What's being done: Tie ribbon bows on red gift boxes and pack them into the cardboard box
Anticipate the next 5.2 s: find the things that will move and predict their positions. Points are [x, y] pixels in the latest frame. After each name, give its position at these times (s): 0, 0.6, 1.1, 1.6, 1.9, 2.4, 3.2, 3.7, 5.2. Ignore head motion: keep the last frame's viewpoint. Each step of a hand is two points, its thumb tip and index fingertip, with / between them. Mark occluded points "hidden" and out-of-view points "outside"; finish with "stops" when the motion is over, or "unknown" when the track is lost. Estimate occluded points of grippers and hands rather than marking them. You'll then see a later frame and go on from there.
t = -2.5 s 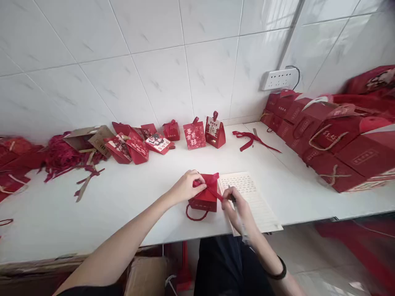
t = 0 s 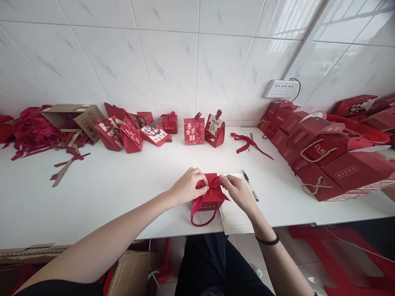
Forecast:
left hand: [208, 187]/[207, 188] [208, 187]/[207, 188] [207, 187]/[206, 188] [208, 186]/[208, 186] [208, 180]/[210, 181] [207, 182]/[208, 182] [211, 186]/[210, 184] [207, 181]/[206, 180] [208, 186]/[206, 187]
right hand: [220, 174]/[225, 189] [220, 173]/[225, 184] [217, 179]/[219, 179] [217, 182]/[219, 182] [215, 184]/[216, 185] [217, 181]/[217, 182] [221, 176]/[222, 178] [215, 183]/[218, 180] [220, 188]/[227, 202]

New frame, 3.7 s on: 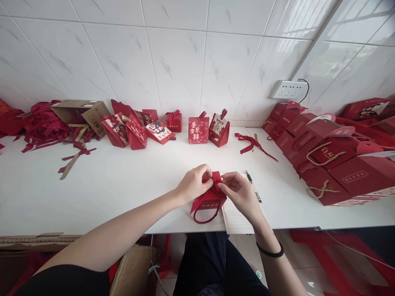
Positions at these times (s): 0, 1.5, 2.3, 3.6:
left hand: [210, 180]/[209, 179] [212, 185]/[209, 186] [214, 185]/[212, 186] [214, 186]/[213, 187]
right hand: [219, 183]/[222, 180] [223, 188]/[230, 201] [224, 201]/[229, 224] [195, 206]/[195, 222]

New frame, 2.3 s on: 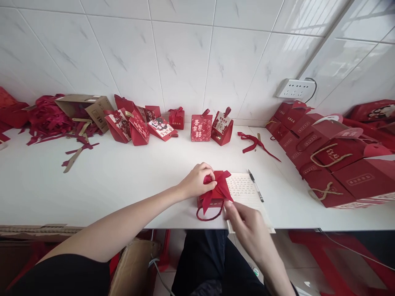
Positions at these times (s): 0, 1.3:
right hand: [226, 200]/[230, 222] [197, 203]/[196, 220]

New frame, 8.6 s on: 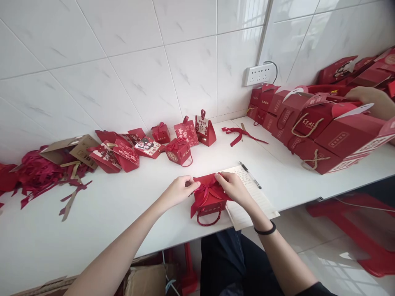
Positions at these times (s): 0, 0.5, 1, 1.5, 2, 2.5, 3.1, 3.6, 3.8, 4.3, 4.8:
left hand: [201, 182]/[192, 190] [201, 178]/[192, 188] [201, 180]/[193, 188] [200, 181]/[193, 189] [208, 188]/[208, 188] [208, 187]/[208, 190] [207, 186]/[207, 189] [208, 187]/[207, 189] stops
right hand: [215, 173]/[225, 184] [224, 176]/[227, 190] [226, 175]/[227, 187] [204, 200]/[198, 196] [206, 204]/[201, 208] [202, 206]/[198, 212] [200, 213]/[196, 217] [222, 183]/[225, 186] [224, 188]/[228, 196] [226, 191]/[228, 198] [227, 192]/[229, 201]

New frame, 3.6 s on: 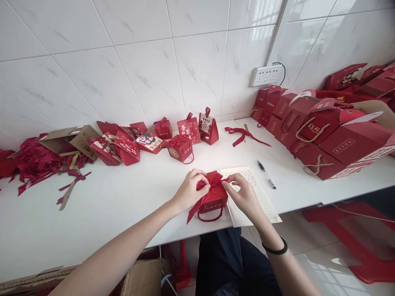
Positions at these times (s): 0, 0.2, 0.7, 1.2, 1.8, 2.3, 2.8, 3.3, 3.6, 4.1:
left hand: [208, 185]/[207, 187] [209, 185]/[208, 187] [210, 185]/[209, 188] [210, 186]/[209, 188] [207, 183]/[205, 182] [199, 177]/[194, 188] [196, 176]/[194, 186] [197, 176]/[193, 185] [199, 176]/[193, 187] [214, 209]/[205, 169]
right hand: [224, 181]/[225, 185] [225, 187]/[228, 195] [226, 190]/[228, 197] [228, 191]/[230, 200] [226, 188]/[230, 196] [217, 173]/[228, 184] [224, 175]/[229, 187] [225, 175]/[227, 183] [229, 180]/[234, 191] [267, 175]/[268, 177]

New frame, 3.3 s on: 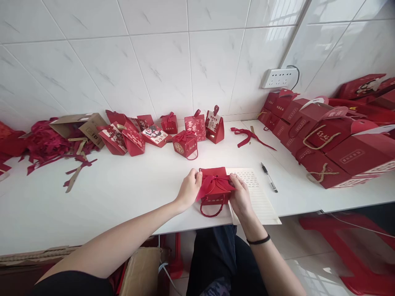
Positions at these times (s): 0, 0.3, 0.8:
left hand: [201, 172]/[197, 181] [203, 172]/[196, 182] [215, 205]/[209, 166]
right hand: [230, 174]/[230, 182] [233, 179]/[236, 190] [270, 177]/[270, 180]

